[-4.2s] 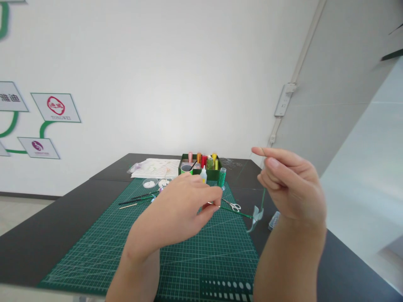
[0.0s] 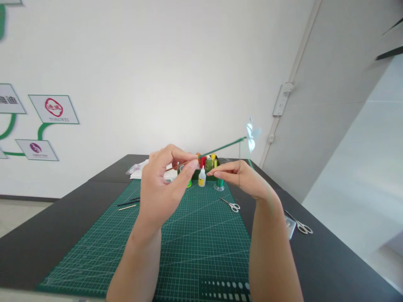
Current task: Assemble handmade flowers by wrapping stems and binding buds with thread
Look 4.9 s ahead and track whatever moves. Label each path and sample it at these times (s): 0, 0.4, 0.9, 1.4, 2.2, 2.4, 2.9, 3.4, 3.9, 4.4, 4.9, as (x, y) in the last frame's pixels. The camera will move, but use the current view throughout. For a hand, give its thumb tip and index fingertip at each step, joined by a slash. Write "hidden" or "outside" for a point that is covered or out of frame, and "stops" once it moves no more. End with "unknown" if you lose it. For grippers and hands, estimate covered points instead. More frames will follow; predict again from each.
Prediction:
light blue flower with green-wrapped stem: (222, 147) (194, 125) (144, 117) (219, 141) (201, 137) (212, 159) (240, 222) (238, 219) (243, 225) (228, 157) (203, 130)
green thread strand: (240, 157) (222, 143) (235, 188) hidden hidden hidden (258, 200) (252, 193) (257, 196) (244, 170) (217, 150)
left hand: (195, 162)/(196, 165) (180, 147)/(182, 143) (150, 135)/(149, 133) (204, 155)/(205, 154) (188, 151)/(189, 151) (197, 165)/(198, 169) (215, 208)/(214, 219) (211, 209)/(212, 218) (216, 213)/(213, 222) (195, 167)/(200, 171) (184, 149)/(188, 144)
right hand: (213, 174)/(207, 175) (223, 171)/(218, 173) (233, 169)/(231, 173) (220, 154)/(213, 144) (202, 170)/(200, 178) (210, 178)/(204, 184) (247, 160)/(242, 159) (254, 156)/(248, 153) (247, 155)/(241, 152) (212, 171)/(209, 172) (212, 180)/(206, 180)

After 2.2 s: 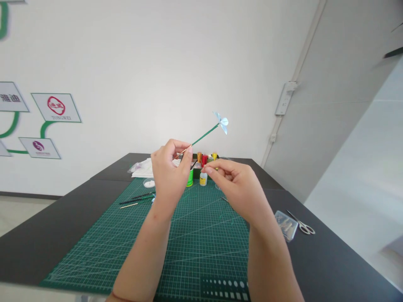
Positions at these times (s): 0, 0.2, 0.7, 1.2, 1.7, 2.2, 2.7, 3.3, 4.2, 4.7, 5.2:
light blue flower with green-wrapped stem: (205, 135) (215, 158) (244, 221) (241, 218) (247, 224) (233, 155) (207, 128) (211, 148) (226, 176) (220, 174) (220, 173)
green thread strand: hidden hidden (262, 199) (256, 192) (261, 195) (247, 169) (219, 148) (219, 170) (217, 226) stops
left hand: (191, 150)/(192, 150) (199, 164)/(201, 167) (218, 207)/(217, 218) (214, 207)/(216, 217) (219, 212)/(217, 221) (199, 165)/(204, 170) (188, 147)/(192, 142) (192, 157)/(195, 158) (205, 175)/(205, 178) (199, 173)/(199, 176) (198, 174)/(198, 176)
right hand: (206, 169)/(203, 177) (214, 177)/(208, 183) (252, 159)/(246, 157) (259, 155)/(253, 152) (251, 154)/(245, 150) (215, 170)/(211, 170) (215, 179)/(209, 179) (217, 176)/(217, 177) (240, 204)/(224, 152) (243, 164)/(245, 177) (268, 154)/(246, 155)

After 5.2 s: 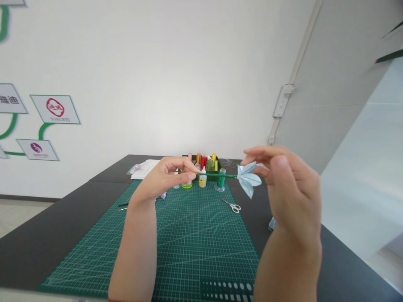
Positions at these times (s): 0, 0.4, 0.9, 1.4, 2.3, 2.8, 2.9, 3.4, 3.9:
light blue flower with green-wrapped stem: (218, 175) (219, 175) (219, 180) (218, 183) (215, 147) (212, 141) (209, 141) (223, 182) (249, 228)
green thread strand: (215, 228) (215, 228) (215, 228) (215, 228) (215, 228) (213, 227) (214, 228) (237, 213) (260, 198)
left hand: (196, 175)/(196, 178) (199, 176)/(198, 180) (200, 180)/(198, 182) (199, 183)/(197, 186) (200, 159)/(201, 160) (196, 155)/(198, 152) (195, 154)/(195, 151) (202, 180)/(204, 186) (218, 211)/(219, 220)
right hand: (264, 156)/(243, 157) (258, 156)/(239, 158) (251, 163)/(235, 166) (244, 165)/(241, 181) (203, 165)/(199, 143) (201, 157)/(195, 162) (200, 160)/(195, 164) (238, 178)/(232, 179) (244, 155)/(238, 153)

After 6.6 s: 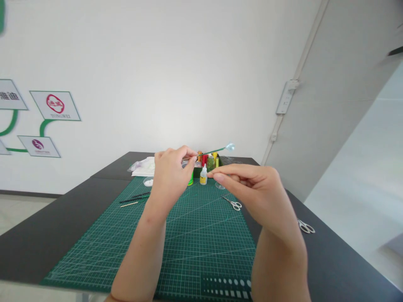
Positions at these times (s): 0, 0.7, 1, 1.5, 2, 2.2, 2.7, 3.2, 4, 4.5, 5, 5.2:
light blue flower with green-wrapped stem: (213, 151) (261, 207) (233, 146) (182, 113) (158, 108) (152, 106) (130, 106) (142, 113) (227, 138) (212, 140) (239, 198) (255, 221)
green thread strand: hidden (269, 193) (255, 151) (219, 142) (238, 183) (183, 147) (170, 146) hidden hidden hidden (259, 195) (265, 196)
left hand: (196, 158)/(198, 160) (224, 195)/(226, 202) (199, 159)/(203, 159) (167, 141)/(171, 133) (150, 136)/(151, 128) (146, 136)/(146, 128) (128, 135)/(126, 125) (135, 139)/(133, 130) (204, 155)/(211, 151) (193, 152)/(196, 152) (217, 187)/(217, 197) (227, 202)/(227, 212)
right hand: (214, 175)/(208, 178) (242, 151)/(236, 147) (214, 167)/(209, 166) (230, 166)/(225, 165) (234, 166)/(230, 169) (240, 169)/(237, 171) (253, 183)/(251, 185) (257, 179)/(253, 181) (212, 151)/(210, 149) (209, 170)/(208, 178) (272, 156)/(261, 150) (257, 152)/(245, 146)

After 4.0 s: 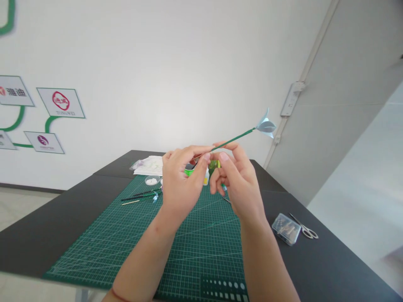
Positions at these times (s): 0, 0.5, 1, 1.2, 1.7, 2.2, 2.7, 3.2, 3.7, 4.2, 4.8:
light blue flower with green-wrapped stem: (232, 139) (217, 140) (242, 200) (259, 224) (231, 145) (185, 114) (202, 123) (242, 141) (217, 134) (233, 189) (265, 210)
green thread strand: hidden hidden (264, 198) (270, 199) (246, 166) (233, 165) (255, 184) hidden hidden hidden (234, 176)
left hand: (208, 155)/(215, 152) (197, 152)/(199, 152) (220, 188)/(219, 198) (230, 204)/(230, 214) (199, 158)/(205, 158) (169, 138)/(173, 131) (183, 143)/(187, 138) (214, 156)/(221, 152) (198, 149)/(199, 147) (210, 182)/(211, 190) (229, 196)/(230, 205)
right hand: (216, 151)/(214, 150) (213, 171)/(211, 179) (279, 159)/(267, 152) (262, 154)/(250, 147) (219, 170)/(210, 171) (248, 166)/(239, 166) (244, 162)/(243, 163) (225, 154)/(217, 138) (210, 160)/(206, 167) (265, 162)/(257, 159) (235, 153)/(227, 154)

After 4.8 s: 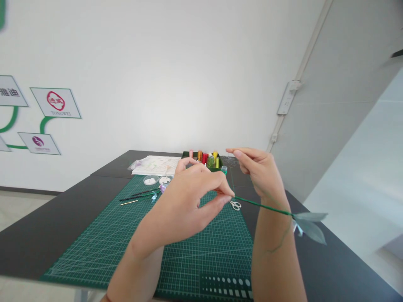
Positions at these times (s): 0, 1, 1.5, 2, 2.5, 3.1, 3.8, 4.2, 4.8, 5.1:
light blue flower with green-wrapped stem: (262, 206) (185, 111) (238, 135) (247, 135) (269, 132) (287, 129) (281, 128) (273, 129) (245, 133) (211, 165)
green thread strand: (232, 174) (243, 185) hidden hidden hidden hidden hidden hidden hidden (228, 215)
bunch of small pale pink buds: hidden hidden hidden hidden hidden hidden hidden (181, 176) (186, 198) (186, 199)
left hand: (226, 194)/(228, 202) (176, 138)/(179, 132) (216, 156)/(220, 151) (220, 157)/(220, 148) (187, 145)/(190, 142) (167, 169)/(165, 171) (169, 166)/(166, 166) (179, 177)/(179, 175) (183, 200)/(184, 197) (186, 197)/(183, 198)
right hand: (233, 152)/(225, 152) (237, 162)/(237, 170) (232, 150)/(219, 138) (223, 151)/(222, 156) (245, 146)/(244, 154) (261, 141)/(259, 150) (256, 141)/(255, 150) (250, 143)/(248, 151) (229, 149)/(230, 156) (204, 176)/(209, 182)

